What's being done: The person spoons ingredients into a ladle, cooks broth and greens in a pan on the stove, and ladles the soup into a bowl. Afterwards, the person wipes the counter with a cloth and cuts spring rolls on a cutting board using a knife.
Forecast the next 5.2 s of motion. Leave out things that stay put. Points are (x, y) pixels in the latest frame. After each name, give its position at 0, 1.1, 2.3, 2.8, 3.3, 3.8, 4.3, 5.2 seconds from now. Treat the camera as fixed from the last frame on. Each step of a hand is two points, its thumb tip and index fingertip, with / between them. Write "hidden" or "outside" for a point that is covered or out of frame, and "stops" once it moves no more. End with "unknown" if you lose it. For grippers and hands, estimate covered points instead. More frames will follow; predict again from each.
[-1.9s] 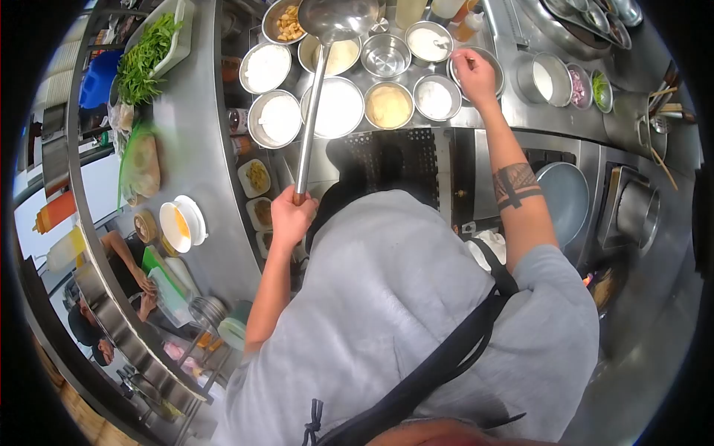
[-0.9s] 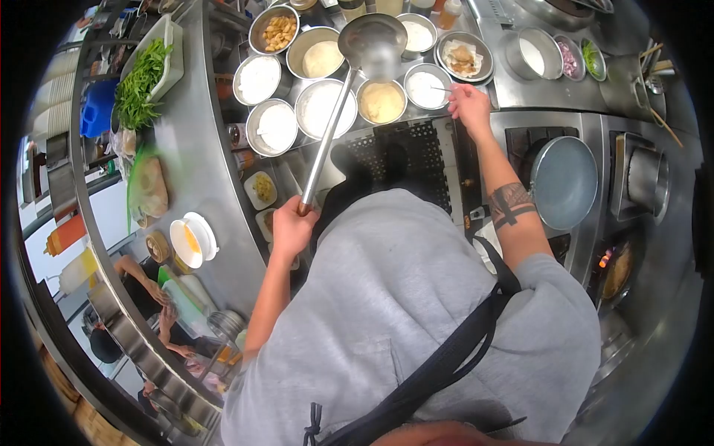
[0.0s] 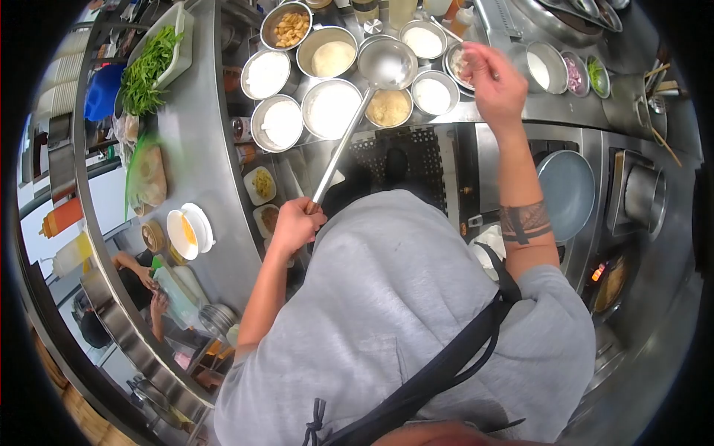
long steel ladle with wooden grip: (357, 117) (321, 111) (329, 115) (333, 119) (389, 124) (499, 362) (478, 391) (483, 395)
small metal spoon: (447, 31) (404, 107) (401, 105) (424, 55) hidden hidden hidden hidden
left hand: (324, 218)/(318, 220) (301, 219)/(298, 223) (301, 226)/(299, 228) (304, 227)/(302, 228) (334, 246)/(330, 245) (422, 401)/(433, 389) (393, 291)/(394, 285) (403, 320)/(399, 318)
right hand: (470, 53)/(466, 46) (411, 95)/(411, 102) (402, 89)/(406, 97) (428, 45)/(423, 54) (445, 164)/(453, 154) (466, 401)/(466, 397) (455, 409)/(456, 410) (458, 419)/(457, 420)

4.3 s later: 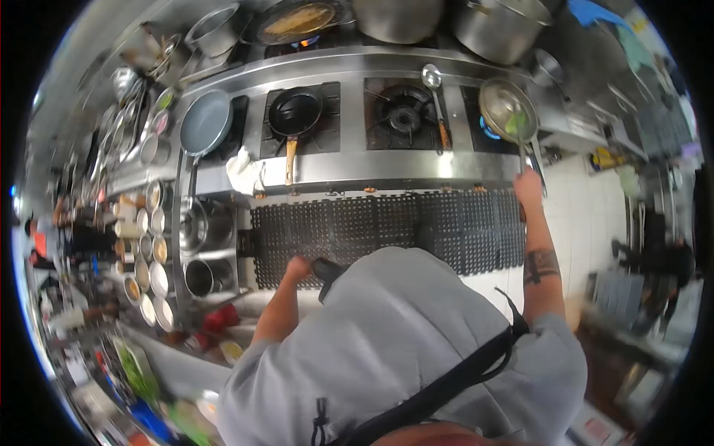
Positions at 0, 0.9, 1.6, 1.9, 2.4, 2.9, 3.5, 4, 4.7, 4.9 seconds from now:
long steel ladle with wooden grip: (520, 139) (528, 130) (529, 136) (523, 139) (532, 132) (506, 117) (515, 133) stops
brown-topped squeeze bottle: (123, 250) (123, 250) (123, 250) (123, 250) (123, 250) (123, 250) (192, 167) (515, 128) (554, 142) (557, 140)
left hand: (311, 269)/(309, 267) (341, 263)/(341, 267) (366, 245)/(362, 242) (249, 273)/(248, 271) (128, 256)/(124, 263) (122, 245)/(119, 253) (193, 171)/(177, 156) (452, 179)/(445, 151) (292, 295)/(288, 294) (286, 280)/(284, 281)
right hand: (517, 173)/(522, 171) (548, 164)/(552, 165) (534, 166)/(534, 168) (521, 155)/(520, 159) (486, 134)/(495, 131) (403, 127)/(416, 117) (266, 163)/(258, 129) (517, 147)/(529, 118) (556, 150)/(564, 134) (533, 133)/(553, 125)

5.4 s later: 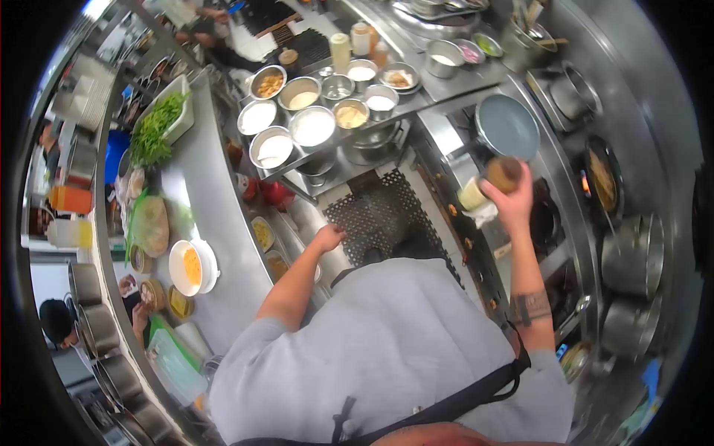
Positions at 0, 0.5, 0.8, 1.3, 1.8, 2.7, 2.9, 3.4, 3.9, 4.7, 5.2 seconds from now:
brown-topped squeeze bottle: (491, 183) (310, 42) (312, 54) stops
wire mesh strainer: (604, 190) (604, 190) (604, 190) (604, 190) (604, 190) (604, 196) (603, 190) (608, 189) (611, 187) (613, 119) hidden
fried spring rolls: (601, 178) (601, 178) (601, 178) (601, 178) (601, 178) (601, 178) (600, 172) (607, 172) (610, 170) (610, 107) hidden
left hand: (347, 236)/(342, 235) (319, 257)/(319, 264) (322, 262)/(321, 270) (316, 275)/(314, 273) (351, 250)/(350, 250) (416, 252)/(409, 250) (408, 245)/(402, 244) (399, 264)/(392, 264) (403, 249)/(397, 247) (386, 272)/(379, 272) (405, 302)/(399, 303)
right hand: (485, 184)/(508, 158) (302, 48)/(306, 29) (303, 60)/(310, 46) (350, 94)/(354, 80) (569, 194)/(567, 195) (623, 238)/(618, 236) (613, 229)/(609, 227) (613, 224)/(611, 224) (614, 217)/(611, 217) (614, 142)/(612, 143) (590, 150)/(580, 148)

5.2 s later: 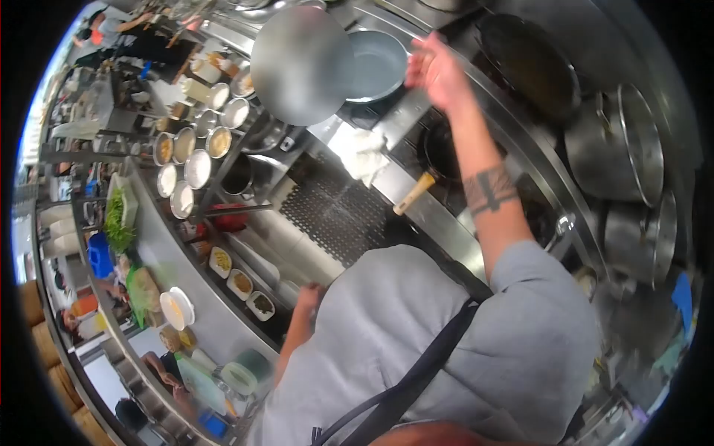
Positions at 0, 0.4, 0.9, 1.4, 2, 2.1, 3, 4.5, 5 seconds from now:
long steel ladle with wooden grip: (562, 317) (562, 317) (562, 317) (562, 317) (562, 317) (562, 317) (560, 327) (576, 317) (573, 312)
orange stove knob: hidden (392, 232) (408, 228) (412, 232) hidden hidden hidden hidden (410, 251)
left hand: (323, 285)/(323, 286) (402, 238)/(395, 219) (416, 233)/(414, 229) (417, 231)/(415, 228) (402, 295)/(392, 292) (410, 318)/(402, 320) (541, 380)/(539, 376) (437, 343)/(431, 345) (393, 354)/(390, 354)
right hand: (429, 39)/(415, 45) (424, 311)/(425, 307) (437, 337)/(441, 334) (452, 346)/(456, 343) (530, 349)/(532, 339) (560, 350)/(567, 343) (553, 366)/(550, 359) (551, 369)/(564, 360) (559, 350)/(567, 343)

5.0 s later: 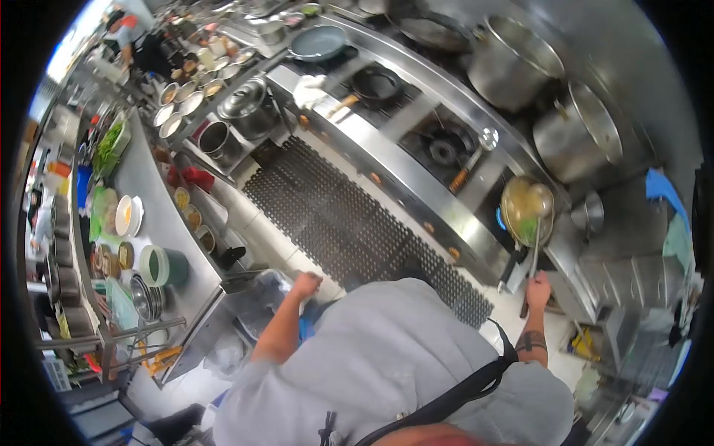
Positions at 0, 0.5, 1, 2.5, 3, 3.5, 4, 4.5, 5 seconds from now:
wire mesh strainer: hidden hidden hidden outside (181, 101) (149, 125) (132, 160) (115, 262) (112, 276)
fried spring rolls: hidden outside outside outside (174, 109) (144, 139) (130, 174) (126, 273) (129, 286)
shallow steel bowl: (142, 297) (142, 297) (142, 297) (141, 300) (146, 301) (124, 281) (137, 259) hidden hidden
left hand: (323, 278)/(320, 283) (302, 271)/(304, 279) (256, 227)/(258, 234) (149, 303)/(140, 303) (154, 295)/(151, 297) (120, 261)/(121, 266) (123, 264)/(125, 269) (222, 312)/(226, 313) (234, 328)/(239, 329)
right hand: (532, 275)/(539, 265) (385, 65)/(384, 66) outside outside/(346, 2) (242, 70)/(239, 77) (198, 85)/(198, 90) (171, 119)/(173, 122) (132, 204)/(135, 204) (132, 227)/(137, 226)

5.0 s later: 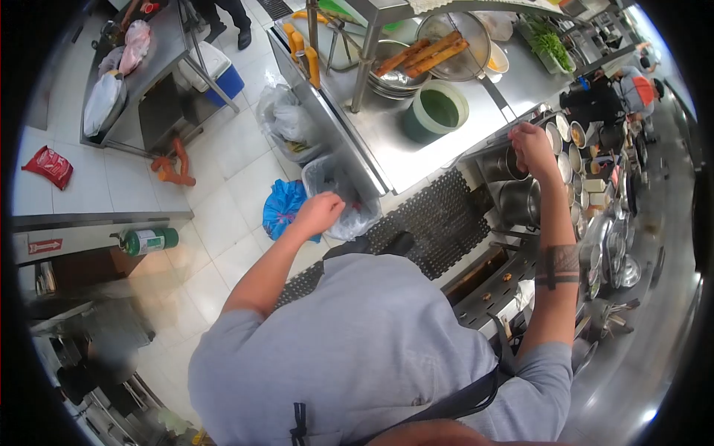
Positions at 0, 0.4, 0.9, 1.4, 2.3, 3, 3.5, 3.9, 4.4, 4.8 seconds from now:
wire mesh strainer: (459, 51) (463, 60) (454, 58) (466, 72) (614, 317) hidden hidden hidden hidden hidden
fried spring rolls: (424, 55) (421, 62) (411, 64) stops
left hand: (343, 206)/(338, 208) (348, 215)/(343, 215) (349, 226)/(343, 227) (356, 231)/(350, 233) (426, 233)/(420, 227) (506, 258)/(501, 254) (596, 321)/(579, 317) (567, 355)/(544, 331) (472, 436)/(464, 429) outside
right hand: (513, 132)/(510, 137) (514, 135)/(512, 143) (511, 151)/(511, 149) (521, 161)/(516, 148) (577, 334)/(579, 327) (573, 302)/(568, 298) (495, 301)/(490, 304) (452, 325)/(450, 329) (446, 371)/(445, 371) (436, 429)/(437, 423)

